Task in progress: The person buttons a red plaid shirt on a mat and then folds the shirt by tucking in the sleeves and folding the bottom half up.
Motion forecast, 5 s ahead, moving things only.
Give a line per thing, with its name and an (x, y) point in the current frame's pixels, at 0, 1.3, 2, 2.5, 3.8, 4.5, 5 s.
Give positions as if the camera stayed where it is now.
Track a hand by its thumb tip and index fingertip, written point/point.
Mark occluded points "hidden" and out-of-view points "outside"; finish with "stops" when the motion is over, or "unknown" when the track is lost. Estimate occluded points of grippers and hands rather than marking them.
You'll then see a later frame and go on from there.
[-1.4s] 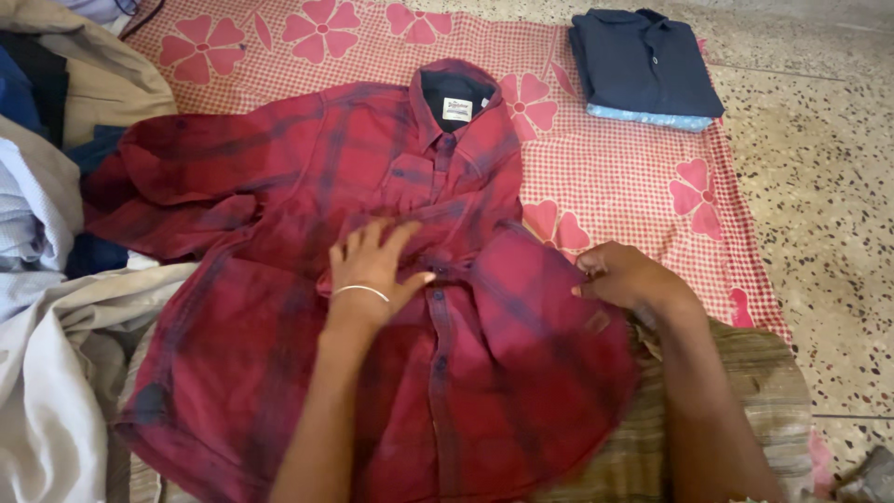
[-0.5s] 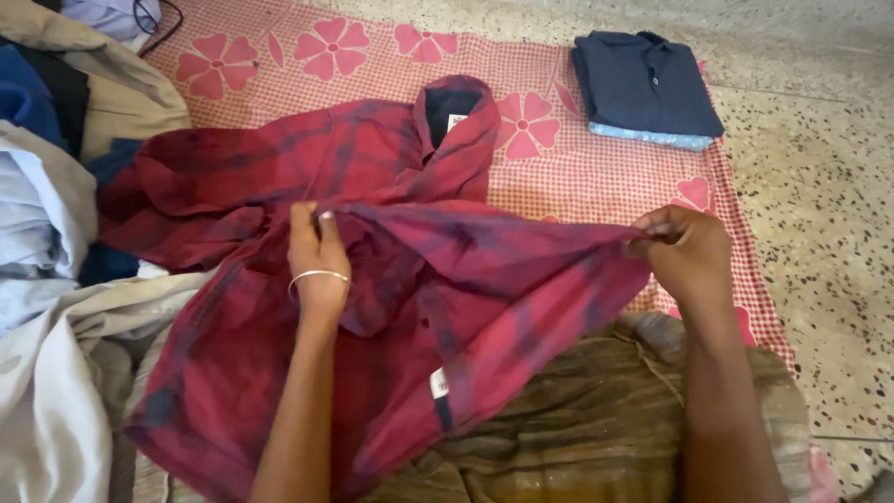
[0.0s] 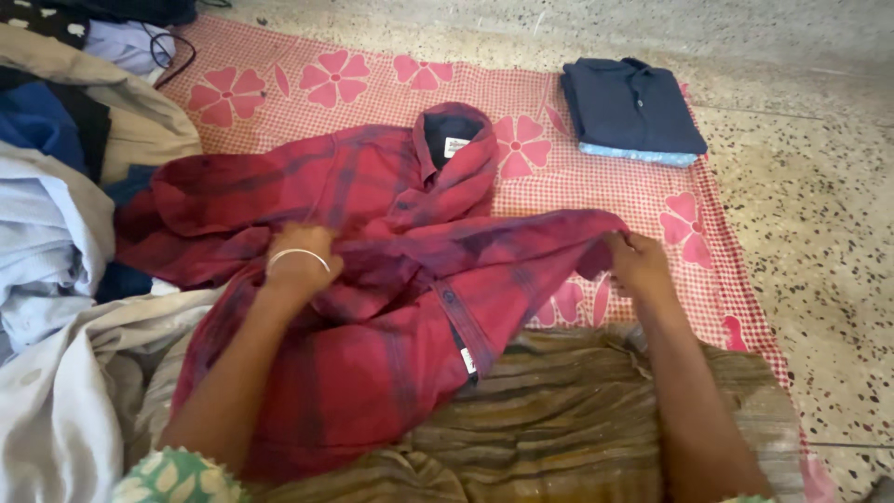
red plaid shirt: (384, 279) (446, 183) (421, 194) (387, 192) (406, 217) (427, 222) (455, 225)
left hand: (337, 258)/(332, 242) (438, 249)/(444, 214) (314, 210)/(308, 212) (313, 189)/(290, 179) (298, 193)/(278, 198) (323, 216)/(307, 215) (403, 328)/(425, 312)
right hand: (610, 234)/(601, 248) (499, 269)/(500, 230) (406, 219)/(411, 211) (392, 329)/(379, 320) (430, 284)/(422, 291) (431, 279)/(404, 242) (396, 209)/(413, 180)

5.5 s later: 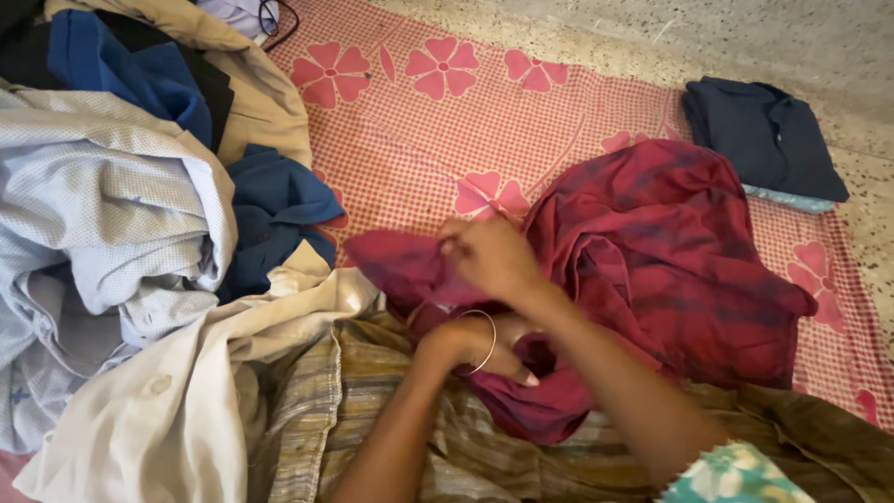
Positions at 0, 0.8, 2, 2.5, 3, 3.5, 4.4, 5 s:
red plaid shirt: (601, 286) (594, 283) (580, 234) (556, 209) (562, 234) (577, 237) (572, 242) (564, 230)
left hand: (529, 386)/(552, 331) (430, 222)/(439, 208) (371, 84)/(378, 92) (416, 176)/(411, 168) (463, 315)/(465, 259) (450, 323)/(462, 261) (446, 299)/(443, 256) (466, 365)/(468, 266)
right hand: (450, 252)/(444, 238) (796, 272)/(747, 260) (601, 104)/(654, 40) (510, 292)/(503, 262) (625, 383)/(612, 312) (622, 407)/(624, 372) (550, 308)/(556, 287) (603, 330)/(603, 332)

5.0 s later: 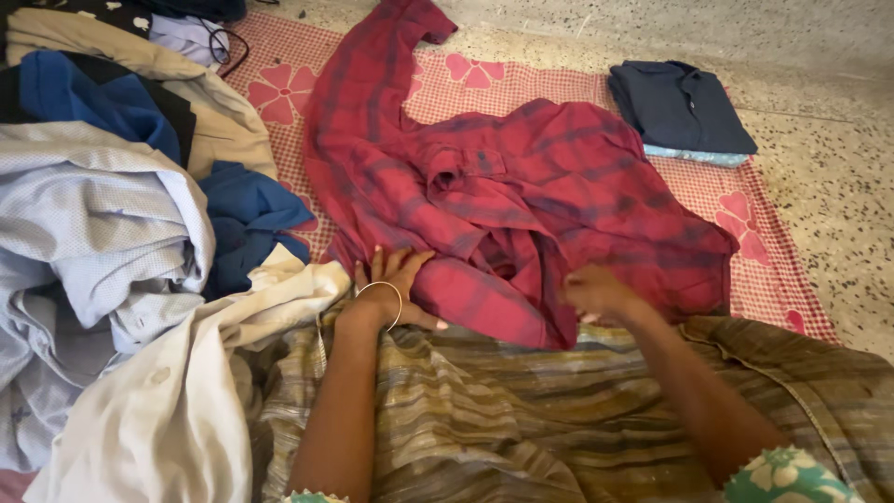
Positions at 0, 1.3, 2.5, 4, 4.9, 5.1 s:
red plaid shirt: (510, 210) (510, 207) (511, 212) (515, 219) (561, 245) (567, 238)
left hand: (436, 338)/(428, 252) (459, 303)/(422, 246) (430, 315)/(433, 286) (457, 275)/(448, 252) (570, 330)/(570, 301) (560, 314)/(549, 285)
right hand: (560, 296)/(562, 299) (555, 235)/(558, 238) (590, 278)/(604, 266) (575, 282)/(585, 276) (578, 331)/(576, 305) (601, 344)/(597, 319)

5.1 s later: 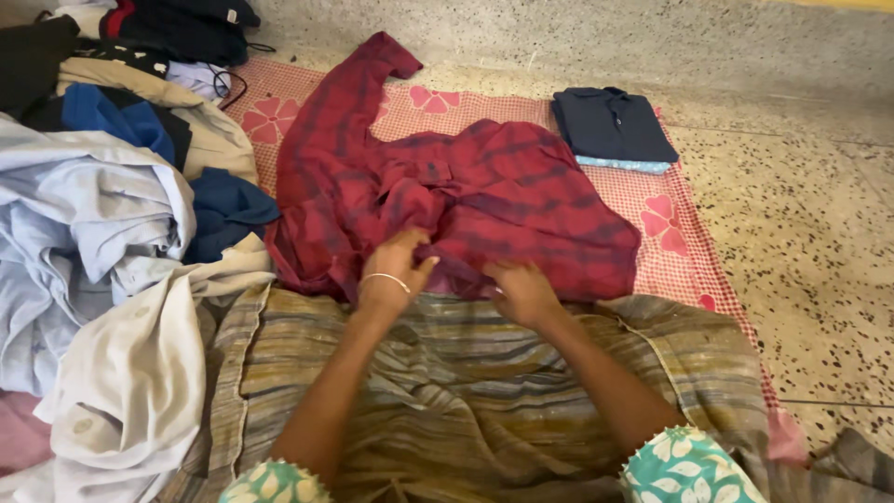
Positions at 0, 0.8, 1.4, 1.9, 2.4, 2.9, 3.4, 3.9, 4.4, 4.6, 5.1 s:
red plaid shirt: (447, 203) (443, 182) (442, 187) (448, 176) (444, 178) (442, 183) (436, 161) (456, 44) (449, 189) (443, 203) (446, 202)
left hand: (436, 258)/(426, 236) (405, 245)/(396, 227) (390, 231)/(376, 227) (405, 224)/(396, 196) (376, 196)/(370, 204) (390, 228)/(379, 209) (399, 205)/(369, 153) (387, 38)/outside (346, 254)/(340, 227) (350, 274)/(346, 257) (346, 258)/(344, 236)
right hand: (490, 296)/(486, 275) (621, 240)/(632, 231) (622, 238)/(626, 229) (670, 216)/(674, 209) (664, 208)/(673, 203) (654, 213)/(662, 209) (652, 207)/(647, 200) (772, 76)/(769, 79) (608, 264)/(601, 259) (596, 298)/(591, 290) (587, 293)/(589, 284)

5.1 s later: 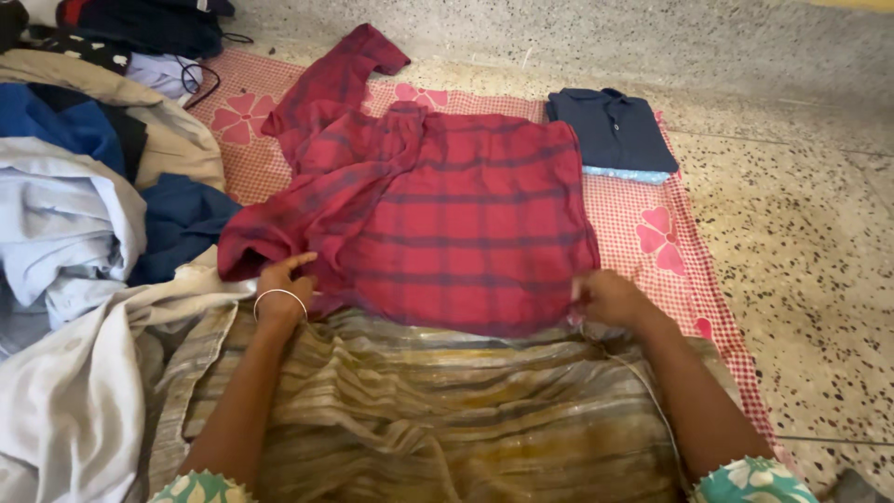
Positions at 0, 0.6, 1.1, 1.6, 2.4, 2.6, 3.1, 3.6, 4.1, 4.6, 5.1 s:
left hand: (313, 280)/(312, 256) (300, 322)/(287, 288) (431, 303)/(416, 260) (462, 340)/(421, 275) (460, 358)/(421, 280) (461, 361)/(420, 280) (461, 357)/(421, 276) (462, 355)/(421, 276) (458, 357)/(418, 277) (450, 356)/(412, 278) (352, 273)/(354, 256)
right hand: (576, 318)/(578, 308) (616, 344)/(607, 341) (560, 285)/(560, 275) (530, 276)/(546, 264) (558, 316)/(579, 297) (505, 310)/(512, 275) (518, 264)/(524, 243) (480, 311)/(474, 307) (570, 338)/(568, 336) (449, 348)/(448, 269) (455, 353)/(455, 268)

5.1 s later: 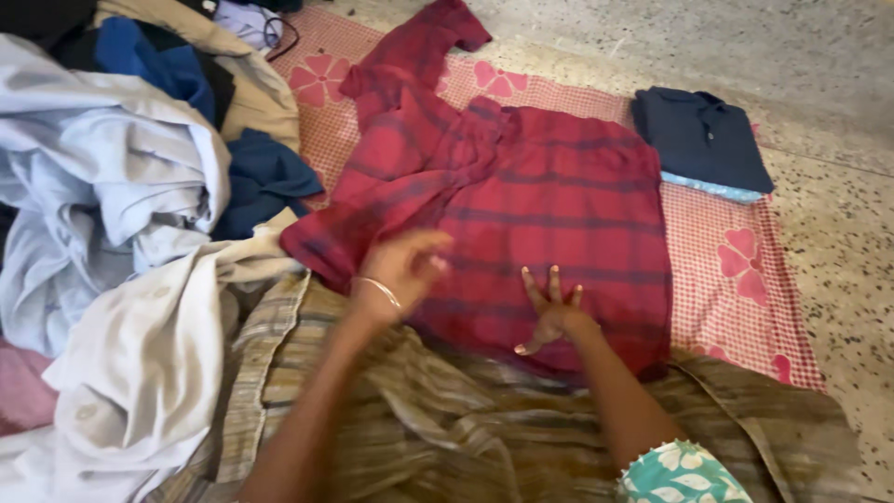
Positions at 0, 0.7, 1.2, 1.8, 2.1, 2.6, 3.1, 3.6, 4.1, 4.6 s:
red plaid shirt: (496, 224) (496, 224) (505, 227) (515, 218) (516, 223) (512, 225) (477, 207) (491, 224) stops
left hand: (438, 265)/(440, 247) (313, 278)/(313, 228) (315, 230)/(304, 211) (453, 274)/(473, 225) (410, 222)/(397, 232) (380, 196)/(380, 203) (257, 148)/(194, 141) (372, 229)/(365, 206) (360, 213)/(344, 205) (284, 221)/(264, 227)
right hand: (516, 360)/(525, 270) (523, 362)/(530, 273) (519, 362)/(529, 272) (522, 359)/(532, 275) (523, 359)/(535, 276) (521, 360)/(534, 279) (522, 361)/(533, 277) (521, 360)/(531, 279) (497, 323)/(481, 279) (440, 296)/(445, 280)

